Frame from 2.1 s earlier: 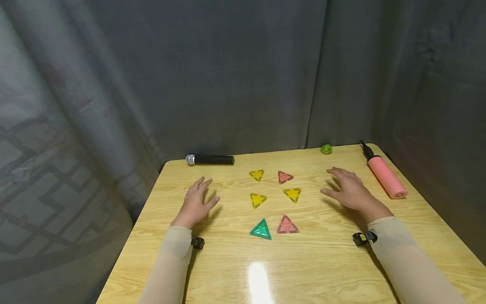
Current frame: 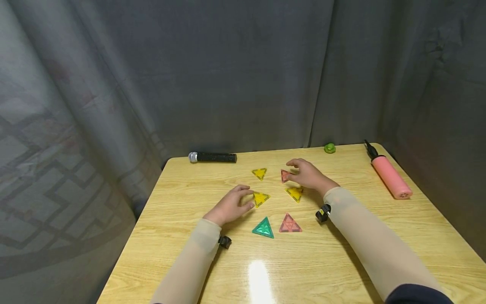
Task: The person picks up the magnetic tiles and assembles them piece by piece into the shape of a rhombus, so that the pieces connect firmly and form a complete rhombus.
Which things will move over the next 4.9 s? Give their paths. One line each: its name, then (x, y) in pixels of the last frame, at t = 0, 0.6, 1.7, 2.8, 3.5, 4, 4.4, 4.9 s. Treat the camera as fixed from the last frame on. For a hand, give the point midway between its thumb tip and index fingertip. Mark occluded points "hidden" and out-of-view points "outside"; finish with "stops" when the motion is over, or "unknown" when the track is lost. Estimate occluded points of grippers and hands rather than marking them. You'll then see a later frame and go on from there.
yellow triangular magnetic tile: (260, 198) (260, 199) (245, 193) (244, 193) (245, 192) (246, 192) stops
left hand: (256, 199) (260, 208) (246, 203) (246, 202) (247, 202) (249, 203) stops
right hand: (290, 171) (281, 171) (270, 172) (263, 173) (264, 175) (265, 175) stops

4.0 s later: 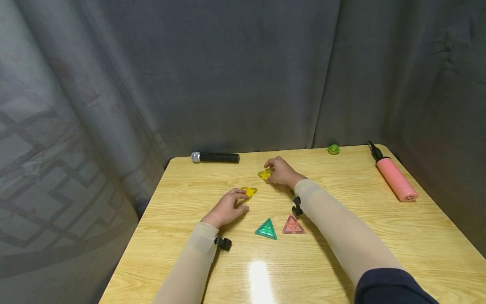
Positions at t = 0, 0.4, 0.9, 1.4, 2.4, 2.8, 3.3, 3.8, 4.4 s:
yellow triangular magnetic tile: (265, 175) (266, 174) (265, 175) (265, 174) (266, 177) (266, 178) (265, 182) (264, 183) (262, 185)
yellow triangular magnetic tile: (249, 193) (250, 191) (252, 191) (253, 191) (256, 192) (257, 192) (259, 193) stops
right hand: (268, 175) (269, 173) (270, 172) (271, 172) (273, 175) (273, 177) (271, 180) (269, 182) (270, 188)

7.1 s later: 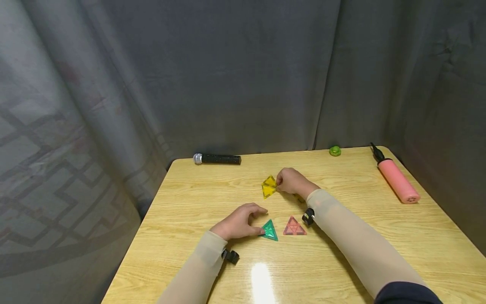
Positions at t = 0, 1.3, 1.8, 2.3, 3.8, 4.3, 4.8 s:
green triangular magnetic tile: (268, 231) (268, 231) (267, 227) (264, 220) (255, 207) (251, 203) (248, 198)
left hand: (270, 224) (275, 232) (273, 229) (269, 219) (257, 202) (253, 199) (250, 194)

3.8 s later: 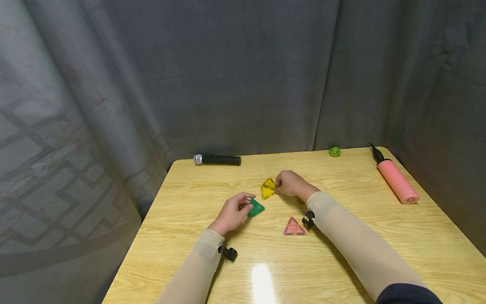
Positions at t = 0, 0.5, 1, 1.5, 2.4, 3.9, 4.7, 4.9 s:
yellow triangular magnetic tile: (269, 183) (268, 184) (267, 185) (264, 186) (261, 189) stops
yellow triangular magnetic tile: (267, 192) (265, 193) (264, 195) (262, 196) stops
green triangular magnetic tile: (255, 208) (251, 204) (248, 199) (247, 196) (248, 196) (254, 194) stops
left hand: (257, 202) (253, 199) (250, 194) (250, 192) (252, 192) (257, 196) stops
right hand: (280, 193) (279, 194) (278, 194) (276, 195) (271, 199) stops

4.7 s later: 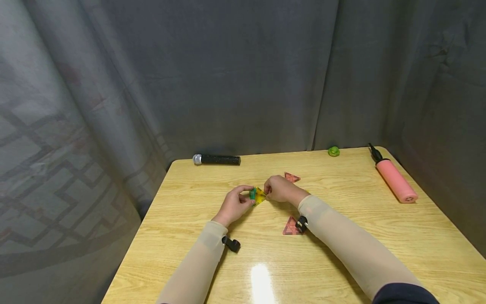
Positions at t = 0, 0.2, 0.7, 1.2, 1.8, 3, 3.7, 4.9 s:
yellow triangular magnetic tile: (259, 192) (260, 192) (259, 192) (257, 191) (251, 191) (241, 187) hidden (241, 188)
yellow triangular magnetic tile: (259, 198) (259, 198) (259, 199) (256, 199) (251, 196) (243, 193) stops
green triangular magnetic tile: (253, 194) (253, 194) (252, 195) (250, 195) (244, 194) (234, 191) hidden (234, 193)
yellow triangular magnetic tile: hidden hidden hidden hidden (298, 195) (301, 194) (303, 193) (305, 188)
left hand: (257, 196) (257, 196) (256, 196) (254, 197) (247, 196) (238, 192) (256, 193) (295, 238)
right hand: (269, 199) (269, 199) (274, 197) (288, 196) (297, 196) (301, 195) (303, 196) (307, 190)

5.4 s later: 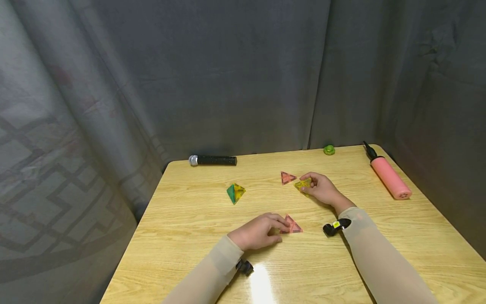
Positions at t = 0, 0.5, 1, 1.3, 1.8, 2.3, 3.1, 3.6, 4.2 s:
yellow triangular magnetic tile: (303, 185) (302, 184) (299, 184) (294, 183) (287, 184) (280, 187) (277, 192) (274, 193) (272, 196)
pink triangular magnetic tile: (290, 225) (284, 215) (278, 209) (276, 207) stops
left hand: (290, 237) (284, 230) (280, 226) (279, 223) (278, 222) stops
right hand: (305, 185) (306, 183) (306, 184) (301, 183) (294, 184) (288, 187) (284, 191) (282, 193) (280, 196)

